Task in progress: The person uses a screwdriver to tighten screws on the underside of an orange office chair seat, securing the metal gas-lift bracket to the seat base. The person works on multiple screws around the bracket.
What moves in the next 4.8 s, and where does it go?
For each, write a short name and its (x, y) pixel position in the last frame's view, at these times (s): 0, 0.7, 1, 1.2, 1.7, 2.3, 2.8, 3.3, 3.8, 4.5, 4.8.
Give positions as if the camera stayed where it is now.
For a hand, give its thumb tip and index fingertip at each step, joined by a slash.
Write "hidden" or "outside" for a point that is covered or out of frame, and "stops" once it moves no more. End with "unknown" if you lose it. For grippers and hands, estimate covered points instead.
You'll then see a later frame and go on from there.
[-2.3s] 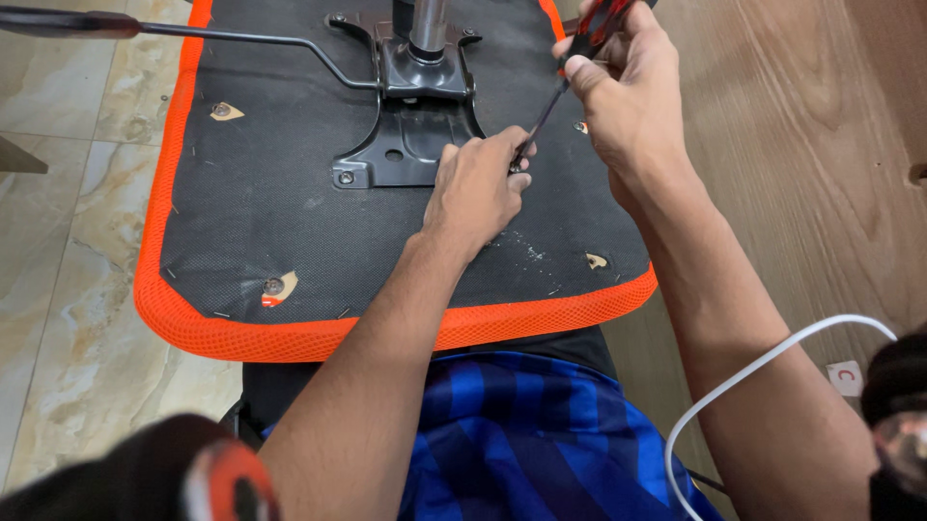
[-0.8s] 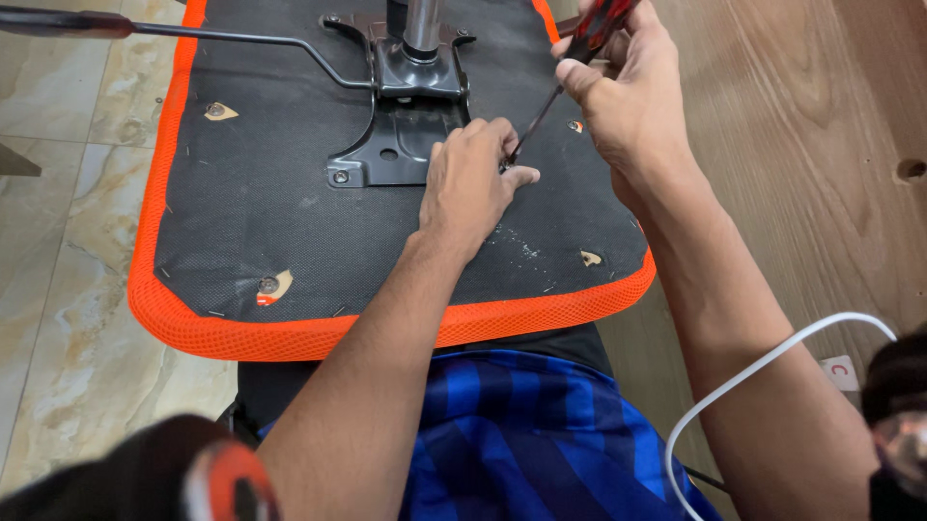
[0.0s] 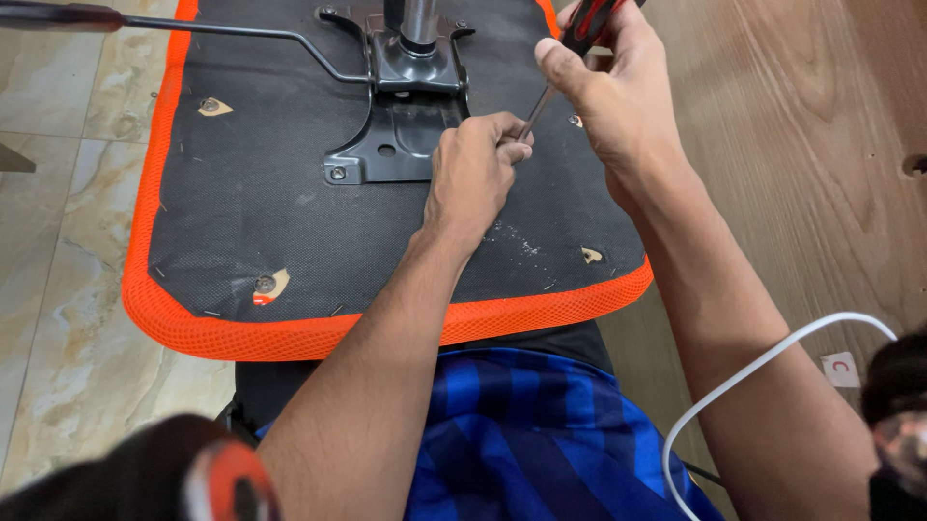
red and black screwdriver: (575, 42) (576, 44) (576, 40) (579, 42) (578, 43) (582, 49) (586, 43) (562, 34) (554, 28) (581, 27) (584, 31)
left hand: (525, 147)/(529, 141) (525, 159)/(522, 150) (520, 152)/(526, 143) (526, 155)/(522, 143) (528, 164)/(514, 148) (528, 164)/(518, 152) (514, 166)/(517, 159) (526, 168)/(513, 159) (520, 153)/(518, 153) (522, 138)/(522, 137) (523, 138)/(529, 129)
right hand: (545, 55)/(563, 28) (554, 67)/(566, 23) (547, 56)/(563, 31) (556, 66)/(568, 24) (548, 61)/(562, 35) (551, 63)/(567, 43) (552, 54)/(569, 43) (543, 55)/(551, 16) (532, 43)/(541, 20) (550, 53)/(564, 30) (553, 55)/(560, 24)

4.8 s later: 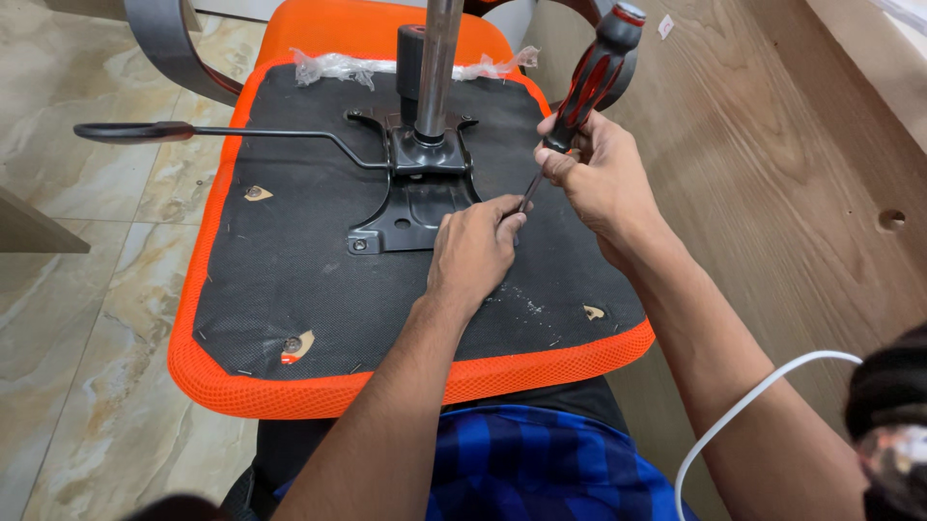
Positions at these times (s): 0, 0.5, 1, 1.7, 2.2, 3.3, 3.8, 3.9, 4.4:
red and black screwdriver: (561, 136) (570, 130) (543, 117) (548, 116) (554, 113) (564, 121) (554, 141) (554, 141) (568, 153)
left hand: (519, 219)/(526, 211) (521, 211)/(519, 205) (520, 191)/(528, 193) (523, 185)/(526, 186) (524, 193)/(525, 189) (521, 199)/(528, 194) (519, 202)/(523, 198) (521, 211)/(523, 197) (537, 238)/(532, 194)
right hand: (538, 154)/(541, 132) (538, 152)/(556, 129) (521, 149)/(520, 130) (516, 145)/(531, 137) (527, 140)/(540, 118) (531, 142)/(553, 119) (531, 168)/(543, 134) (530, 170)/(541, 136) (540, 167)/(550, 144)

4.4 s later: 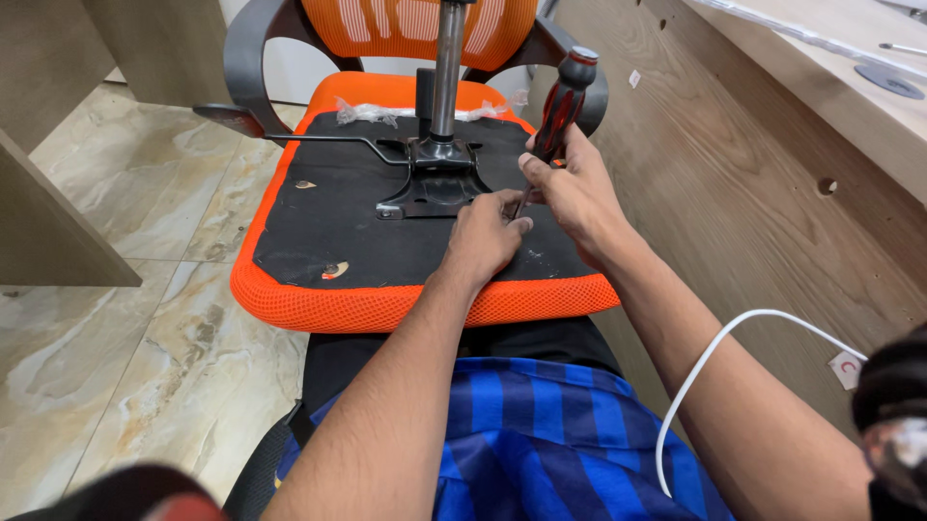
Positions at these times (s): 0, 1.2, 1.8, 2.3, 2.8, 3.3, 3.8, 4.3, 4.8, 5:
red and black screwdriver: (545, 149) (525, 127) (551, 213) (557, 241) (573, 192) (544, 212) (503, 229) stops
orange chair seat with metal gas-lift bracket: (429, 195) (419, 205) (423, 253) (425, 239) stops
left hand: (529, 224)/(524, 195) (521, 214)/(517, 213) (510, 264)/(511, 265) (498, 293)/(489, 271) (456, 249)/(456, 243) (405, 238)/(382, 213) (401, 242)/(391, 236) (402, 252)/(392, 230) (391, 247)/(388, 233) (394, 250)/(388, 233)
right hand: (525, 159)/(532, 145) (509, 137)/(514, 131) (537, 224)/(541, 217) (540, 251)/(542, 248) (554, 194)/(555, 190) (530, 224)/(534, 220) (491, 243)/(498, 237) stops

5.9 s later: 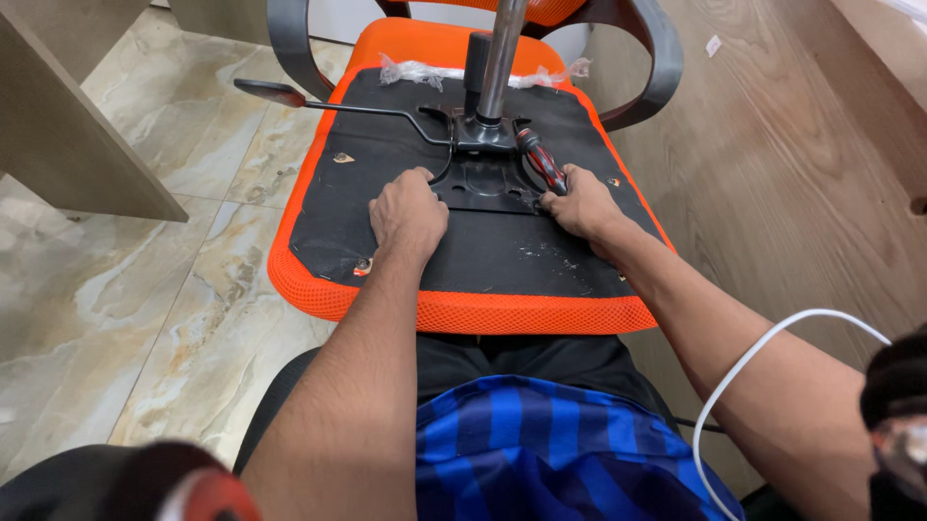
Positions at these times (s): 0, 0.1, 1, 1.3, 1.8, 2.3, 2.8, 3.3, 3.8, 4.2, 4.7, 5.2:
red and black screwdriver: (556, 184) (559, 183) (555, 185) (548, 183) (550, 181) (544, 184) (639, 94) (647, 106) (615, 168) (646, 195) stops
left hand: (435, 203)/(427, 178) (433, 202)/(426, 178) (442, 212)/(432, 196) (465, 231)/(473, 204) (471, 218)/(465, 200) (473, 219)/(465, 207) (528, 232)/(528, 218) (535, 234)/(533, 224) (466, 189)/(472, 185) (348, 196)/(296, 213) stops
right hand: (543, 198)/(554, 188) (545, 200)/(556, 192) (546, 205)/(556, 189) (538, 204)/(547, 190) (541, 200)/(540, 193) (536, 204)/(535, 193) (621, 93)/(622, 98) (620, 98)/(628, 99) (588, 172)/(601, 185) (617, 206)/(620, 216) stops

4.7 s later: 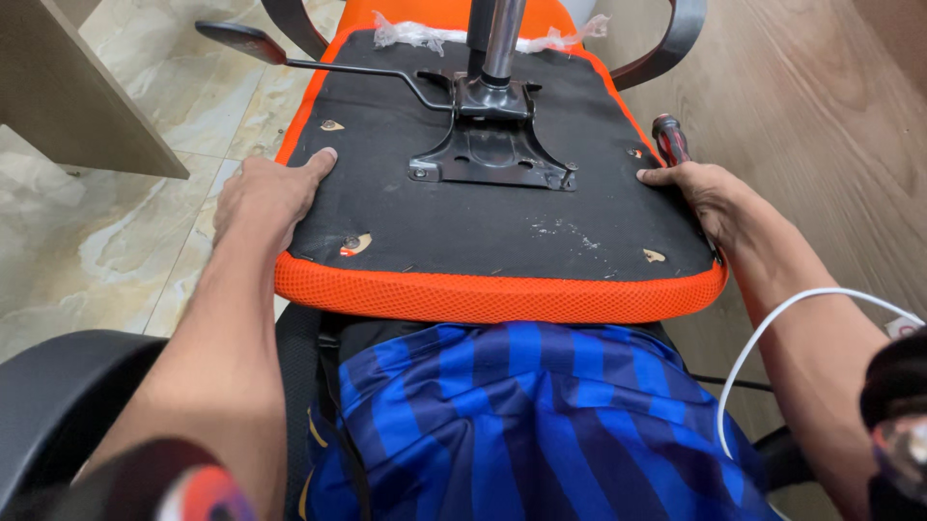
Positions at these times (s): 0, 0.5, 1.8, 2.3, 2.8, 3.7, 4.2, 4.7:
red and black screwdriver: (679, 162) (683, 157) (679, 161) (691, 167) (595, 126) (587, 127) (606, 113) (627, 96)
left hand: (334, 160)/(271, 181) (336, 158)/(273, 183) (481, 142)/(459, 138) (469, 145)/(448, 133) (471, 150)/(444, 127) (556, 161)/(553, 164) (583, 151)/(595, 131) (605, 150)/(608, 132)
right hand: (641, 177)/(648, 189) (648, 174)/(649, 186) (649, 178)/(649, 187) (655, 181)/(654, 192) (576, 142)/(588, 146) (569, 142)/(585, 150) unknown

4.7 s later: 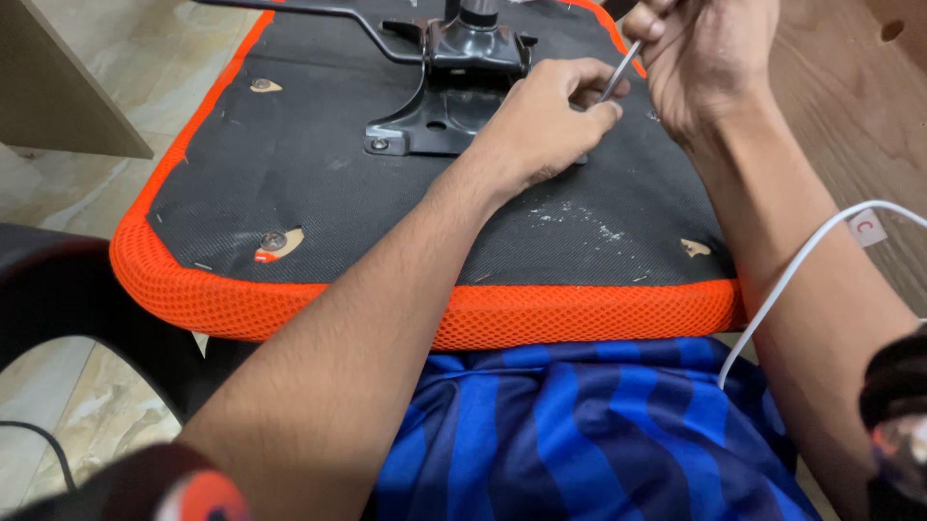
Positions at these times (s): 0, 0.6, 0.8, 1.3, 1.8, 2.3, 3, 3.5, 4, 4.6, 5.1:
red and black screwdriver: (642, 39) outside outside outside (659, 7) outside outside outside outside outside outside
small dark screw: hidden (591, 131) (590, 131) (590, 132) (589, 133) (590, 136) (592, 113) (587, 117) (583, 121) (590, 112) (590, 109)
left hand: (611, 113)/(616, 89) (602, 101)/(615, 103) (598, 109)/(607, 111) (607, 113)/(610, 115) (599, 114)/(602, 112) (590, 118)/(588, 79) (592, 128)/(591, 105) (595, 127)/(591, 111) (595, 130)/(592, 113) (591, 124)/(590, 102) (598, 120)/(593, 106)

